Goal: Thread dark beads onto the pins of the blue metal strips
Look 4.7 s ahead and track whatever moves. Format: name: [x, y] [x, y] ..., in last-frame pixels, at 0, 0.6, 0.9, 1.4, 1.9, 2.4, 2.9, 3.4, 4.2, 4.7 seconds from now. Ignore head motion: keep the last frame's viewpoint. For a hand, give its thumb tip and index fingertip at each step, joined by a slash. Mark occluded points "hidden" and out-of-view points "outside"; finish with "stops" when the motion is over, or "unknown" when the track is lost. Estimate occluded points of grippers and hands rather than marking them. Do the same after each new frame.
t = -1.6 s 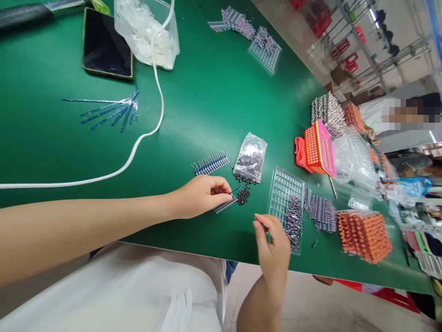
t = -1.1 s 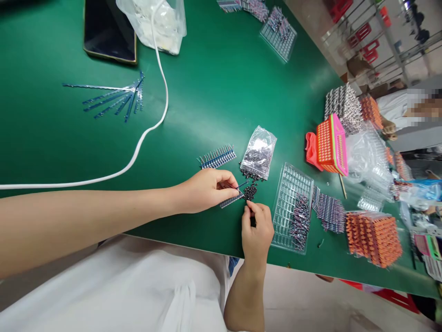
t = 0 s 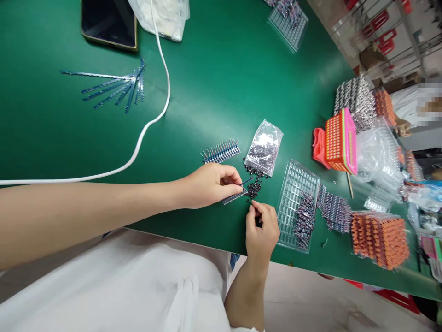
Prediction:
blue metal strip with pins: [234, 196] [234, 196] [234, 195] [234, 195] [234, 199] [243, 213] [247, 212] [246, 217] [241, 213] [240, 212]
left hand: [245, 190]/[240, 192] [245, 189]/[240, 192] [244, 190]/[240, 192] [244, 190]/[241, 192] [244, 194]/[240, 196] [248, 212]/[248, 212] [248, 215]/[248, 217] [244, 217]/[248, 223] [251, 208]/[245, 210] [251, 210]/[244, 209]
right hand: [255, 208]/[251, 203] [252, 209]/[249, 203] [252, 209]/[248, 204] [251, 209]/[247, 200] [251, 204]/[246, 202] [254, 210]/[253, 207] [255, 210]/[258, 209] [257, 209]/[258, 208] [255, 212]/[253, 214] [252, 213]/[251, 215]

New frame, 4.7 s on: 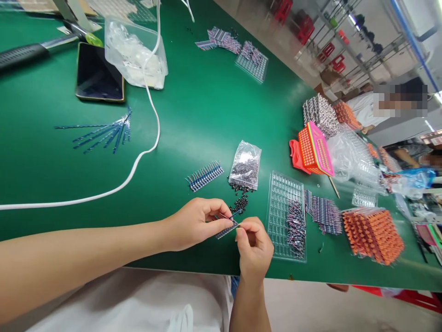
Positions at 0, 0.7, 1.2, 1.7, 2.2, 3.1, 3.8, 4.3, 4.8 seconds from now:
blue metal strip with pins: [227, 229] [227, 229] [224, 230] [220, 236] [220, 237] [222, 235] [221, 239] [218, 243] [218, 243]
left hand: [235, 225]/[230, 225] [235, 225]/[231, 228] [233, 226]/[230, 228] [234, 227]/[229, 228] [234, 229]/[234, 226] [232, 226]/[230, 231] [231, 230]/[226, 235] [229, 233]/[224, 240] [229, 234]/[224, 240]
right hand: [240, 228]/[239, 231] [240, 230]/[239, 230] [239, 229]/[239, 230] [239, 230]/[239, 230] [239, 230]/[239, 229] [237, 231]/[238, 231] [234, 234]/[235, 232] [231, 236]/[232, 236] [232, 235]/[231, 235]

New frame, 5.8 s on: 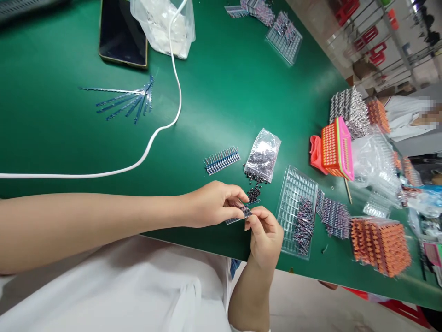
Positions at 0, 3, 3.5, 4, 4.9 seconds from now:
blue metal strip with pins: [238, 216] hidden hidden [232, 200] [235, 198]

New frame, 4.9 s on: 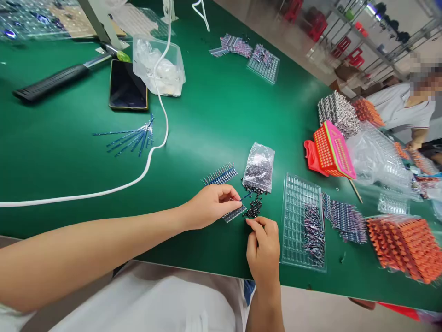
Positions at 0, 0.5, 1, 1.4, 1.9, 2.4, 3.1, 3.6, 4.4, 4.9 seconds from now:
blue metal strip with pins: [235, 212] [235, 211] [234, 212] [234, 213] [234, 213] [241, 236] [243, 236] [245, 239] [244, 235] [242, 234]
left hand: [244, 205]/[238, 206] [243, 204]/[238, 205] [244, 205]/[239, 206] [244, 206]/[239, 207] [243, 205]/[239, 207] [250, 229]/[246, 227] [252, 229]/[246, 228] [250, 236]/[247, 237] [249, 233]/[248, 234] [248, 233]/[248, 234]
right hand: [257, 230]/[246, 220] [261, 232]/[250, 223] [247, 225]/[248, 224] [247, 221]/[246, 222] [248, 222]/[246, 223] [254, 231]/[254, 230] [256, 228]/[256, 227] [258, 232]/[260, 228] [257, 231]/[259, 228] [255, 230]/[256, 227]

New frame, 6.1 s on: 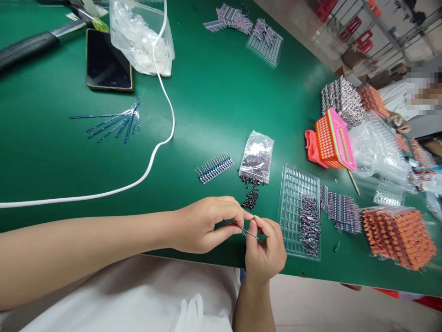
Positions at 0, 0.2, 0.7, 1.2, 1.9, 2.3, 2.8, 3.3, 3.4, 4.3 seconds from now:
blue metal strip with pins: [240, 229] [242, 230] [237, 222] [240, 223] [240, 223] [239, 226] [238, 226] [239, 223] [239, 223] [232, 231]
left hand: [238, 228]/[241, 235] [238, 230]/[241, 237] [245, 217]/[241, 220] [246, 220]/[243, 221] [246, 220]/[242, 220] [246, 222]/[243, 222] [246, 221]/[242, 222] [246, 223]/[242, 224] stops
right hand: [253, 223]/[253, 220] [253, 223]/[254, 220] [254, 225]/[253, 224] [252, 226]/[252, 225] [255, 228]/[254, 227] [253, 227]/[251, 227] [252, 227]/[250, 226] stops

